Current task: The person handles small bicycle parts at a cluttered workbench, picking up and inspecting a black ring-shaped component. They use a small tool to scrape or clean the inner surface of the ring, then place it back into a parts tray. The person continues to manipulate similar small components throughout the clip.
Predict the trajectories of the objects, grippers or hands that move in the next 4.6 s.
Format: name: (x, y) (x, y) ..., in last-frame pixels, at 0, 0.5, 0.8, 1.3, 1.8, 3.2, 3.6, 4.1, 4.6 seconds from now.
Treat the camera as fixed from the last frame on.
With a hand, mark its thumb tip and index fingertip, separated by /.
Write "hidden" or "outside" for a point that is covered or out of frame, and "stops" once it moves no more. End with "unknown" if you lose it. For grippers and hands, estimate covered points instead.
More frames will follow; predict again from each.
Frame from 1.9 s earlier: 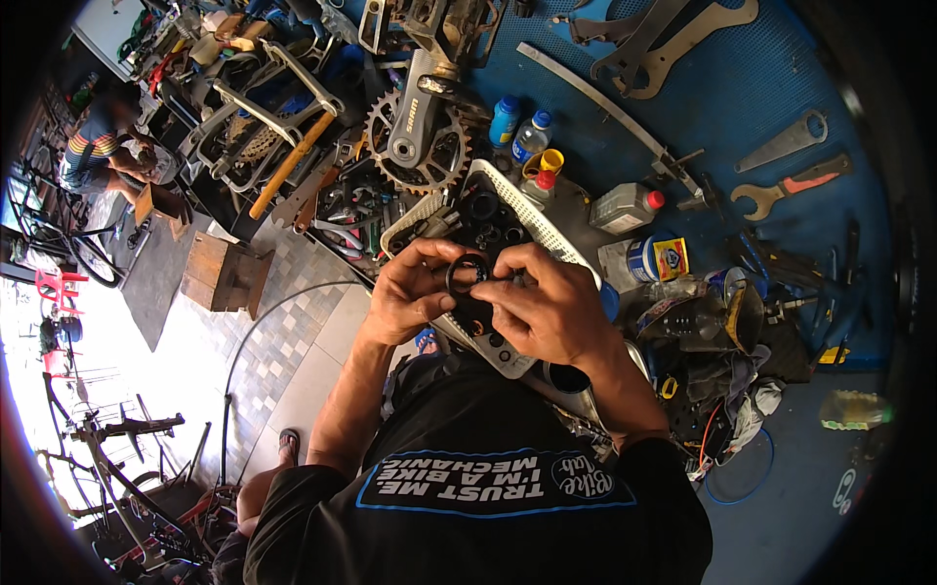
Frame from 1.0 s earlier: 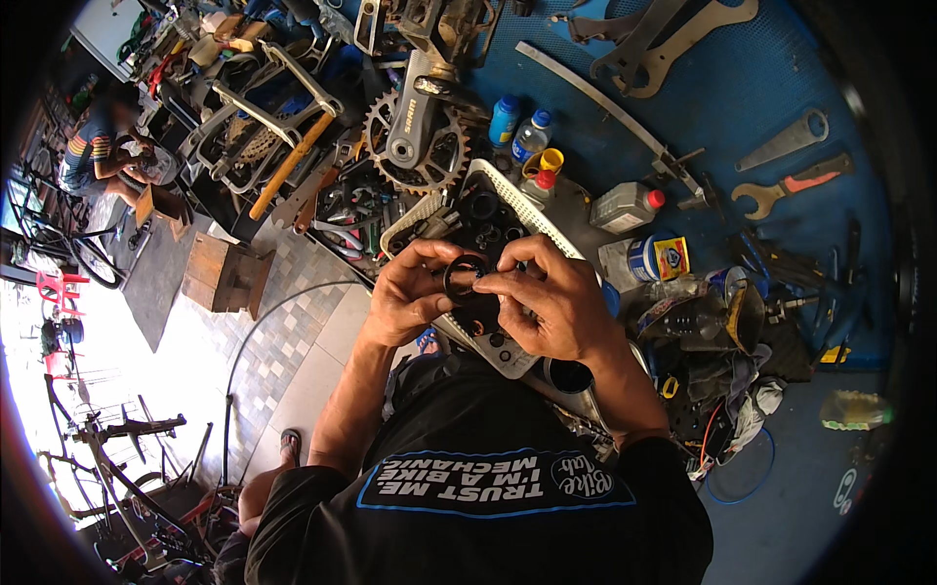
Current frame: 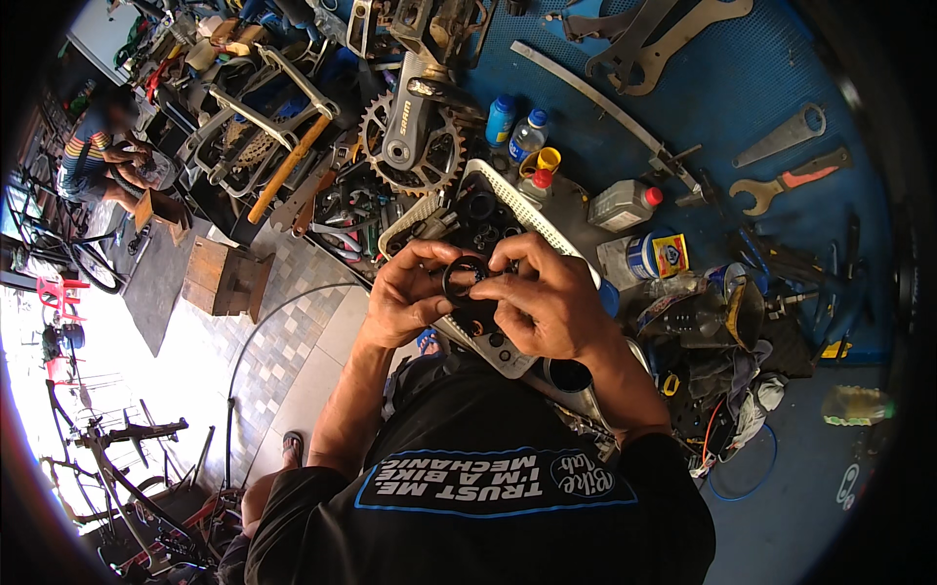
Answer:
black ring-shaped bearing cup: (466, 278) (465, 280) (467, 280) (462, 276) (455, 273) (444, 261) (398, 262) (369, 264) (358, 259)
left hand: (446, 309)/(449, 252) (447, 312)/(450, 254) (451, 313)/(452, 256) (451, 315)/(444, 253) (448, 310)/(437, 250) (415, 268)/(431, 232) (372, 269)/(389, 241) (352, 270)/(359, 247) (343, 265)/(350, 242)
right hand: (505, 301)/(479, 291) (502, 302)/(479, 288) (508, 295)/(483, 284) (511, 309)/(474, 285) (501, 314)/(469, 274) (509, 291)/(484, 269) (552, 241)/(546, 218) (559, 243)/(557, 228) (574, 245)/(570, 230)

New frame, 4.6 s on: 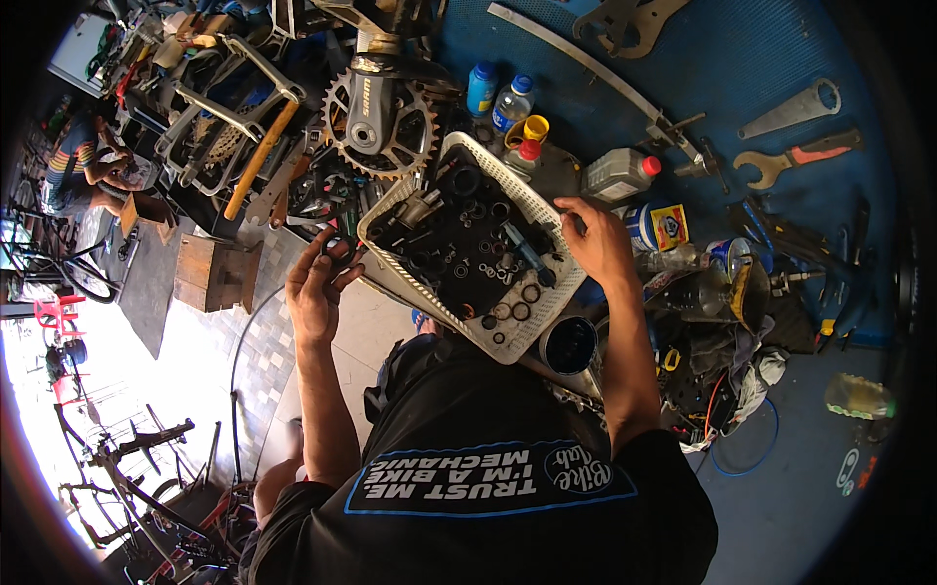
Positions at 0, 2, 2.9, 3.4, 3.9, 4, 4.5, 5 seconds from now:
teal-handled small tool: (524, 249) (524, 250) (480, 302) stops
silver metal socket: (414, 211) (414, 211) (414, 211) (414, 211) (414, 211) (414, 211) (436, 190) (457, 170)
right hand: (567, 219)/(562, 203) (536, 277)/(546, 267) (508, 253)/(513, 235) (494, 217)/(490, 189) (473, 191)/(475, 188) (465, 193)/(473, 188) (441, 192)/(454, 188) (467, 170)/(473, 164)

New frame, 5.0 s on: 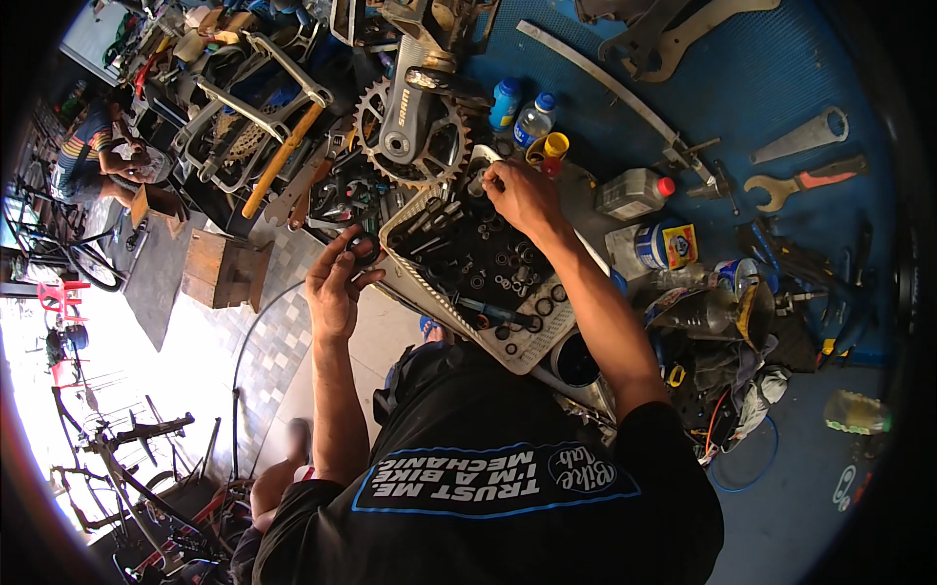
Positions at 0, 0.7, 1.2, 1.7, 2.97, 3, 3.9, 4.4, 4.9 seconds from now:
black ring-shaped bearing cup: (363, 247) (364, 252) (364, 250) (359, 254) (368, 254) (368, 252) (370, 253) (372, 253) (436, 267)
left hand: (345, 251)/(354, 230) (347, 254)/(355, 232) (347, 255)/(355, 232) (342, 257)/(350, 236) (352, 258)/(358, 235) (352, 257)/(359, 234) (352, 255)/(361, 234) (355, 255)/(364, 234) (417, 275)/(429, 242)
right hand: (488, 183)/(493, 177) (445, 280)/(452, 256) (451, 242)/(462, 216) (462, 250)/(470, 212) (530, 241)/(527, 231) (524, 242)/(522, 230) (501, 242)/(510, 225) (491, 253)/(497, 239) (494, 272)/(504, 254)

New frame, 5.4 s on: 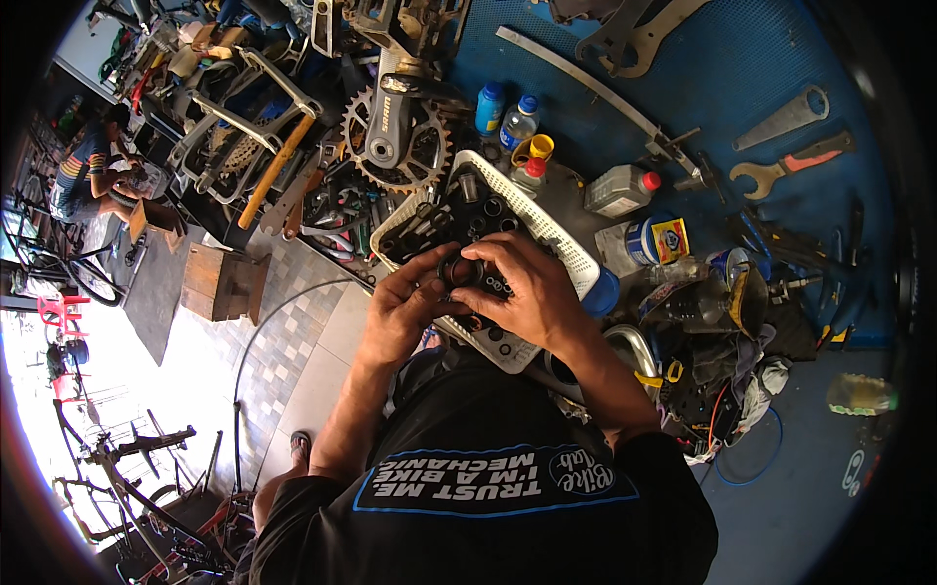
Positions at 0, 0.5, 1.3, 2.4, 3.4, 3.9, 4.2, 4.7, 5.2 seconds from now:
black ring-shaped bearing cup: (460, 271) (460, 272) (455, 273) (450, 284) (447, 283) (447, 289) (447, 288) (450, 281) (457, 279)
left hand: (436, 281)/(447, 246) (440, 282)/(450, 247) (437, 282)/(447, 248) (431, 295)/(442, 251) (434, 299)/(431, 250) (424, 299)/(431, 262) (418, 293)/(426, 259) (424, 284)/(429, 254) (432, 280)/(442, 263)
right hand: (460, 296)/(471, 251) (459, 295)/(470, 250) (458, 301)/(458, 252) (467, 287)/(468, 263) (461, 296)/(465, 266) (472, 314)/(464, 294) (474, 311)/(465, 285) (474, 278)/(466, 267) (469, 278)/(472, 271)

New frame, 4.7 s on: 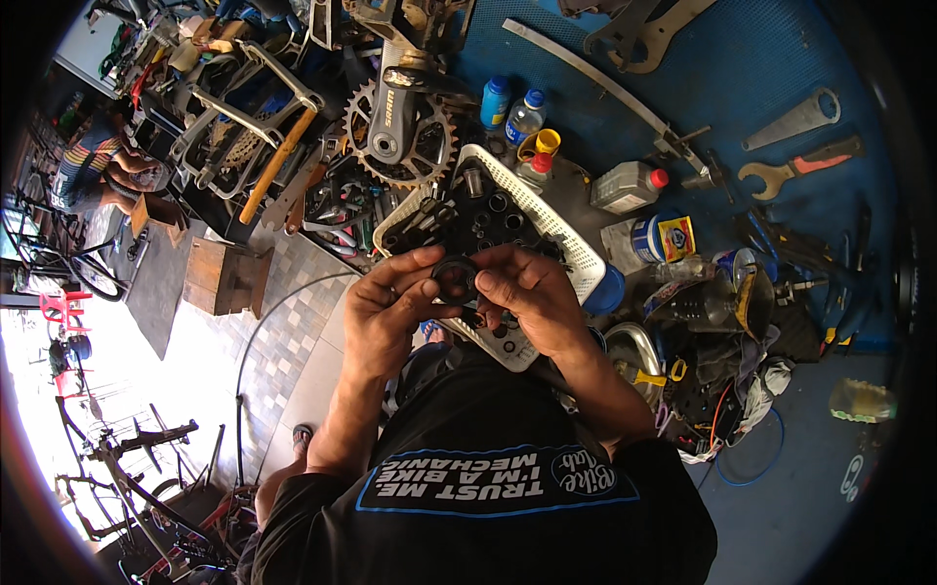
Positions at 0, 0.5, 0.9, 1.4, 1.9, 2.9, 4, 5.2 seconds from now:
black ring-shaped bearing cup: (454, 279) (461, 277) (464, 275) (462, 277) (467, 277) stops
thin black seal ring: (454, 278) (461, 275) (464, 272) hidden hidden (474, 268) stops
left hand: (428, 283)/(433, 252) (436, 278)/(446, 260) (455, 280)/(456, 260) (457, 277)/(456, 263) (448, 275)/(457, 262) (434, 278)/(449, 258) (455, 275)/(457, 263) (438, 263)/(458, 261)
right hand: (479, 276)/(470, 265) (474, 277)/(477, 269) (474, 275)/(483, 264) (470, 278)/(474, 263) (480, 273)/(477, 268) (502, 250)/(486, 255) (483, 270)/(480, 257) (485, 259)/(478, 259)

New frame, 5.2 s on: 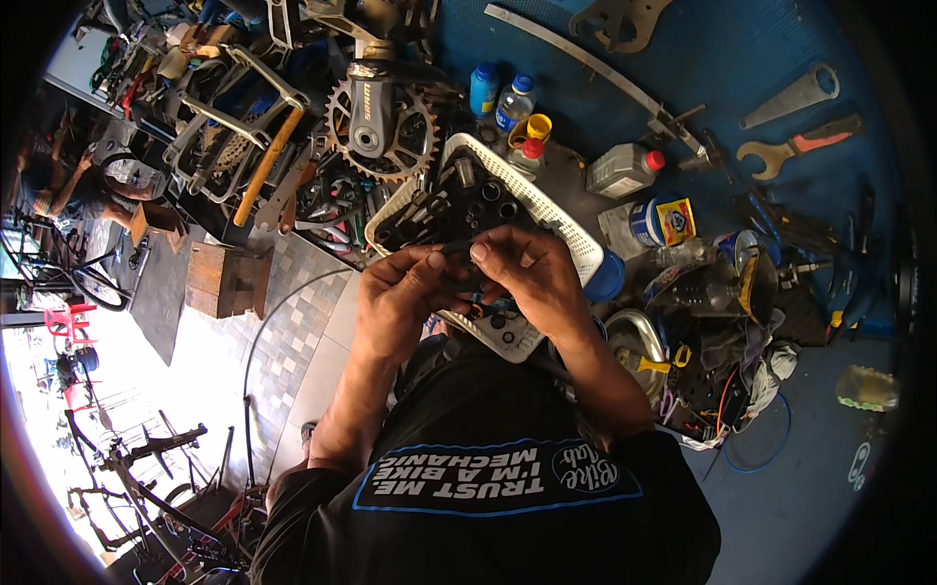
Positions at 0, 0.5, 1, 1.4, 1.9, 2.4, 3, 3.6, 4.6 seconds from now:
black ring-shaped bearing cup: (460, 263) (458, 258) (461, 259) (458, 259) (460, 265) (459, 268) (467, 274) (466, 280) (478, 270)
left hand: (428, 256)/(448, 253) (425, 256)/(446, 246) (434, 267)/(447, 242) (432, 266)/(446, 247) (434, 269)/(446, 251) (437, 271)/(448, 255) (443, 280)/(447, 258) (444, 294)/(439, 266) (449, 281)/(463, 264)
right hand: (475, 250)/(469, 251) (472, 264)/(468, 250) (474, 264)/(468, 251) (473, 264)/(468, 252) (473, 262)/(472, 254) (472, 269)/(473, 263) (485, 283)/(482, 265) (483, 290)/(481, 269) (488, 294)/(496, 271)

